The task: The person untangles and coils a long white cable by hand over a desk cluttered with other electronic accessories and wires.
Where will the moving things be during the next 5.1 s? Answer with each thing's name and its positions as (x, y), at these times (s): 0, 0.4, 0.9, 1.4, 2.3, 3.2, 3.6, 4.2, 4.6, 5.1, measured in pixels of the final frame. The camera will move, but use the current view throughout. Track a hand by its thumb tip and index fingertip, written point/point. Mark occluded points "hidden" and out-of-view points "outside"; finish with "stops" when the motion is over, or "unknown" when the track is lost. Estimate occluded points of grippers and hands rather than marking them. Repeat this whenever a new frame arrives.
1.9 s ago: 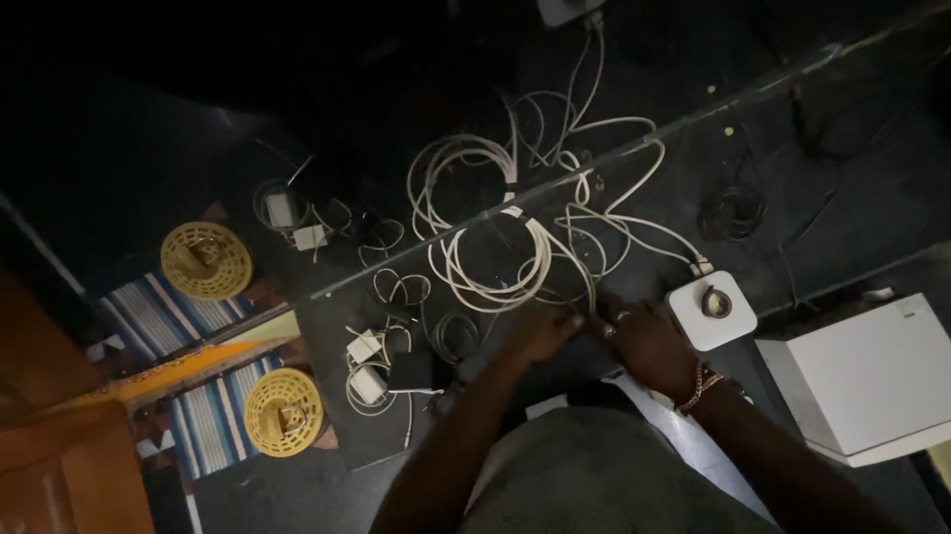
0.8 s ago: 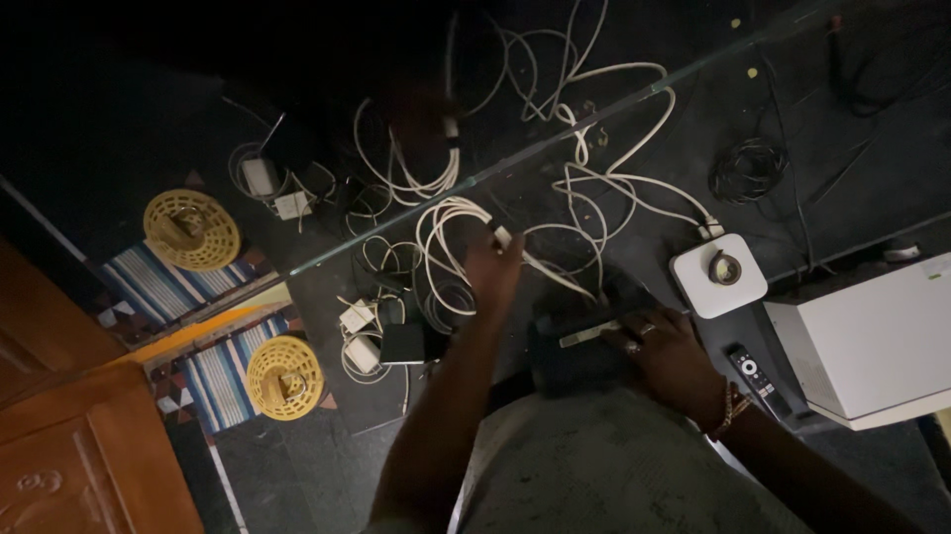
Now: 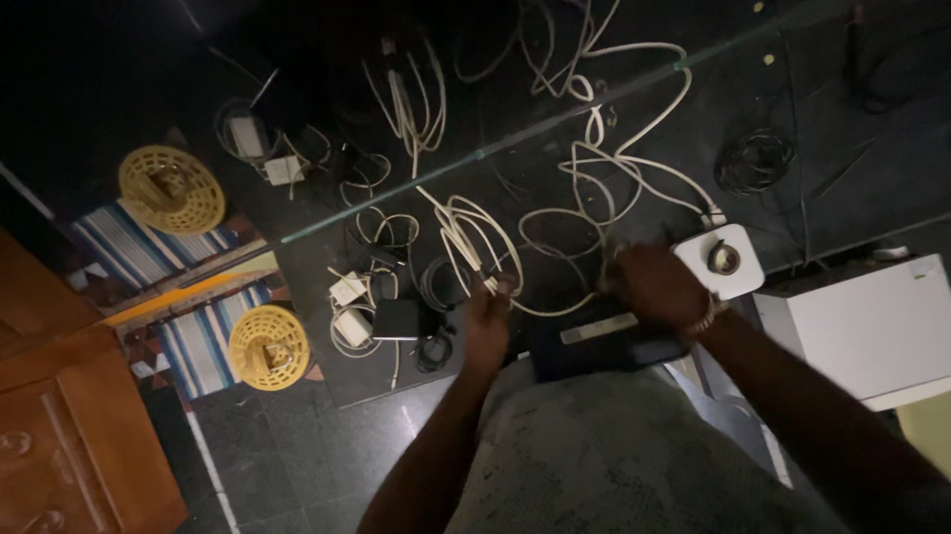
large white cable coil with black tie: (478, 252) (467, 273) (458, 267) (462, 267) (470, 249) (490, 236) stops
long grey-white cable: (576, 230) (570, 245) (575, 230) (581, 238) (601, 229) (635, 251) (675, 228) (726, 250) (716, 244) (658, 215)
left hand: (504, 288)/(507, 283) (507, 296)/(506, 303) (503, 284)/(498, 299) (507, 274)/(493, 290) (520, 234)/(500, 249) (571, 223)/(573, 220) (569, 214)/(575, 192) (585, 231)/(590, 197) (576, 234)/(579, 197) (530, 243)/(530, 224)
right hand: (616, 288)/(624, 275) (588, 253)/(603, 236) (604, 231)/(612, 233) (600, 245)/(612, 244) (612, 227)/(619, 225) (609, 290)/(601, 280) (655, 252)/(659, 239) (646, 320)/(644, 289) (641, 248)/(643, 238) (582, 215)/(570, 204)

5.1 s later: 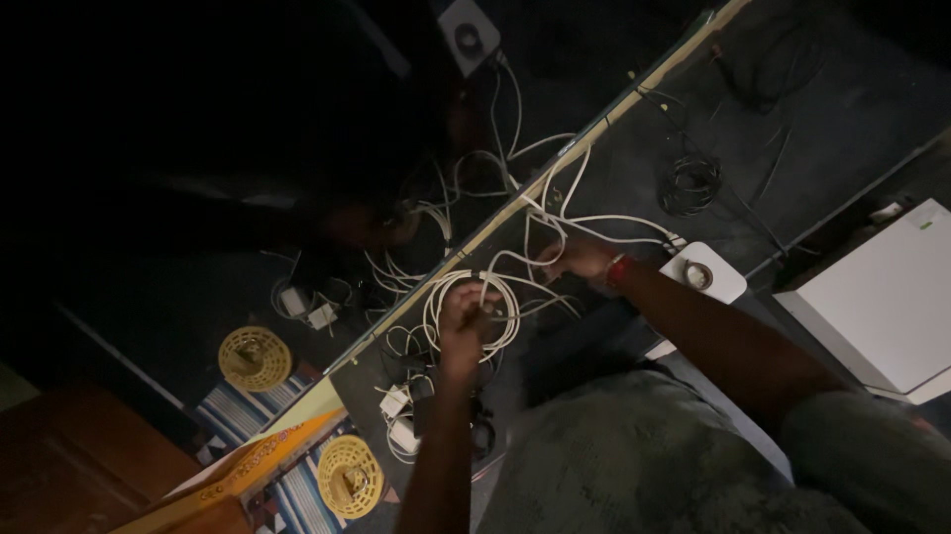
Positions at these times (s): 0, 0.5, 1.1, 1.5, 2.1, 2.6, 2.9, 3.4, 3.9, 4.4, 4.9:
long grey-white cable: (538, 246) (544, 248) (593, 219) (611, 230) (618, 252) (605, 234) (599, 241) (608, 235) (627, 231) (635, 234) (643, 238)
left hand: (489, 306)/(483, 291) (473, 322)/(465, 313) (478, 286)/(459, 273) (615, 269)/(604, 245) (583, 263)/(599, 252) (568, 220)/(572, 196) (545, 223)/(542, 199) (646, 258)/(653, 260) (658, 251)/(647, 260) (666, 262)/(652, 271) (669, 269)/(664, 275)
right hand: (543, 269)/(535, 265) (540, 253)/(530, 253) (647, 244)/(636, 239) (639, 266)/(629, 263) (659, 266)/(657, 244) (648, 267)/(641, 260) (659, 269)/(644, 271) (658, 281)/(642, 283) (664, 293)/(664, 277) (671, 295)/(666, 286) (679, 301)/(672, 294)

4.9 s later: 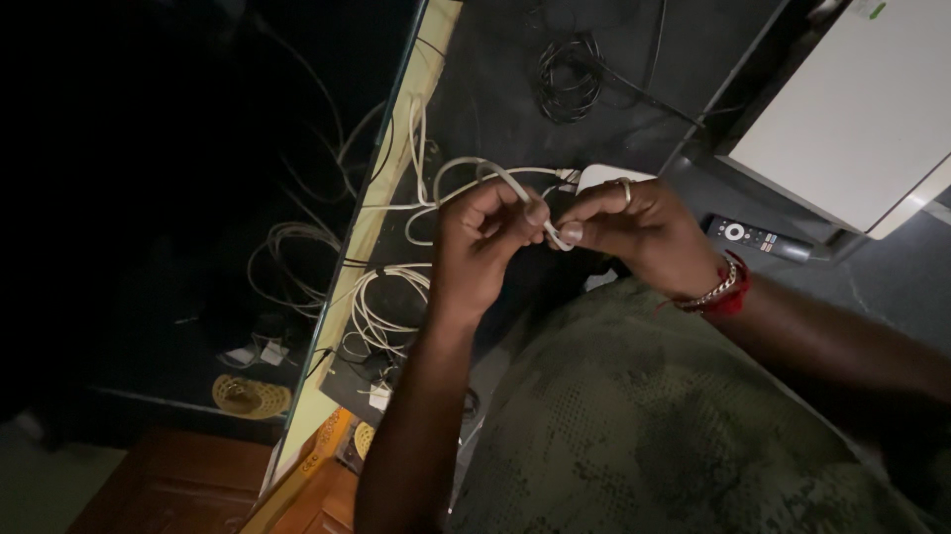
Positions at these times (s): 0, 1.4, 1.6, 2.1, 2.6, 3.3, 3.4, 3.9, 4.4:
long grey-white cable: (502, 178) (458, 162) (457, 167) (505, 170) (608, 168) (596, 163) (581, 168) (537, 109) (516, 82)
left hand: (541, 206)/(542, 212) (478, 183)/(477, 174) (468, 200)/(468, 195) (516, 241)/(514, 200) (466, 230)/(436, 227) (505, 197)/(485, 164) (499, 181)/(482, 151) (506, 166)/(515, 164) (472, 166)/(489, 176)
right hand: (572, 234)/(562, 228) (508, 201)/(501, 187) (502, 217)/(499, 200) (519, 153)/(499, 143) (621, 132)/(606, 128) (625, 162)/(608, 172) (603, 161)/(586, 173) (548, 79)/(539, 78) (583, 38)/(575, 46)

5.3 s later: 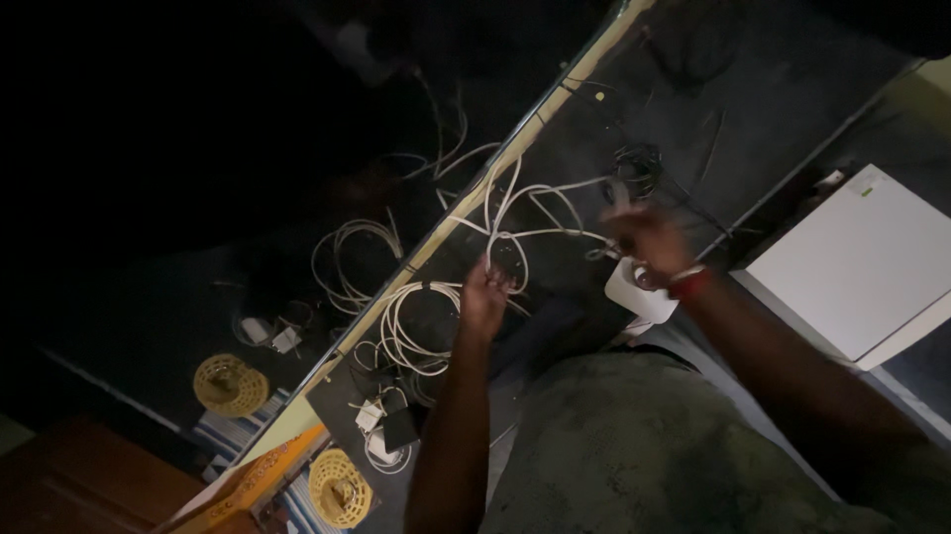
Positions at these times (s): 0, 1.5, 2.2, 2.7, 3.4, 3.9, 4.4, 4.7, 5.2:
long grey-white cable: (538, 223) (559, 226) (550, 225) (551, 244) (536, 247) (550, 243) (555, 241) (544, 252) (539, 256)
left hand: (482, 258)/(487, 271) (519, 246)/(533, 252) (511, 248)/(516, 266) (506, 251)/(509, 273) (499, 243)/(513, 269) (526, 247)/(532, 280) (531, 250)/(528, 278) (517, 245)/(514, 271) (514, 244)/(514, 263)
right hand: (622, 223)/(611, 221) (614, 170)/(615, 171) (626, 174)/(627, 165) (558, 273)/(569, 278) (549, 283)/(551, 277) (564, 242)/(557, 237) (568, 220)/(563, 216) (566, 235)/(547, 229) (559, 250)/(551, 247)

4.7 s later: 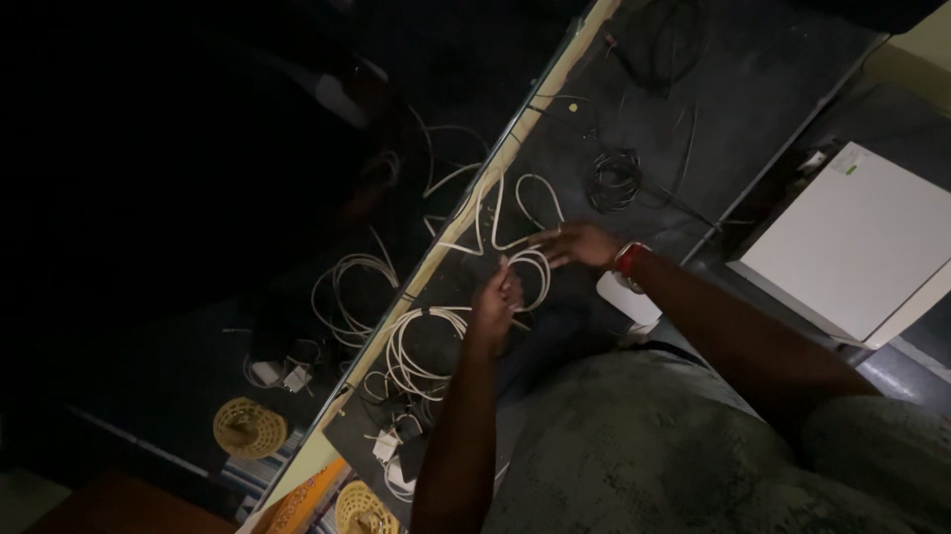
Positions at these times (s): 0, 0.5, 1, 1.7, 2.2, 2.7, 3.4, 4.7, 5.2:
long grey-white cable: (529, 264) (527, 267) (526, 272) (523, 262) (517, 271) (540, 274) (524, 286) (533, 274) (529, 272)
left hand: (502, 260)/(503, 286) (501, 259)/(503, 277) (504, 260)/(505, 278) (487, 276)/(499, 287) (480, 283)/(489, 291) (505, 292)/(508, 298) (504, 273)/(508, 284) (512, 269)/(511, 270) (515, 269)/(515, 267)
right hand: (547, 245)/(529, 241) (544, 260)/(537, 258) (537, 276)/(548, 272) (567, 234)/(568, 229) (550, 225)/(552, 212) (592, 230)/(588, 224) (551, 284)/(543, 277) (560, 227)/(556, 227) (580, 200)/(576, 199)

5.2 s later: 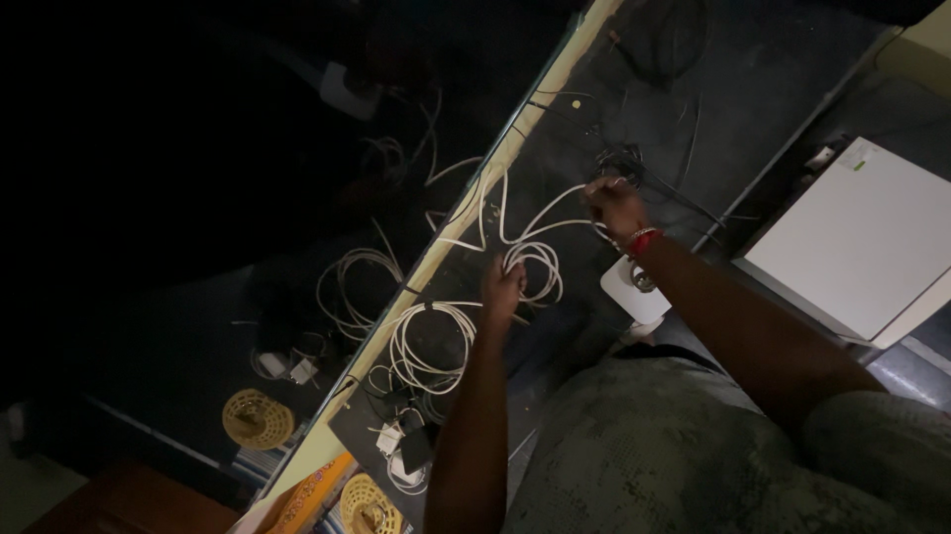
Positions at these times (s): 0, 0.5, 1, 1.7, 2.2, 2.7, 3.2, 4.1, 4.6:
long grey-white cable: (535, 267) (534, 267) (532, 270) (531, 263) (540, 265) (541, 261) (547, 262) (555, 261) (559, 261)
left hand: (521, 263)/(521, 261) (519, 261)/(523, 268) (519, 261)/(526, 265) outside/(627, 511) outside/(637, 514) (532, 272)/(491, 227) (531, 254)/(532, 249) (550, 263)/(545, 266) (551, 245)/(551, 250)
right hand: (589, 195)/(586, 194) (542, 265)/(538, 207) (538, 257)/(549, 253) (542, 248)/(555, 250) (551, 251)/(561, 254) (558, 248)/(564, 252) (558, 245)/(559, 241) stops

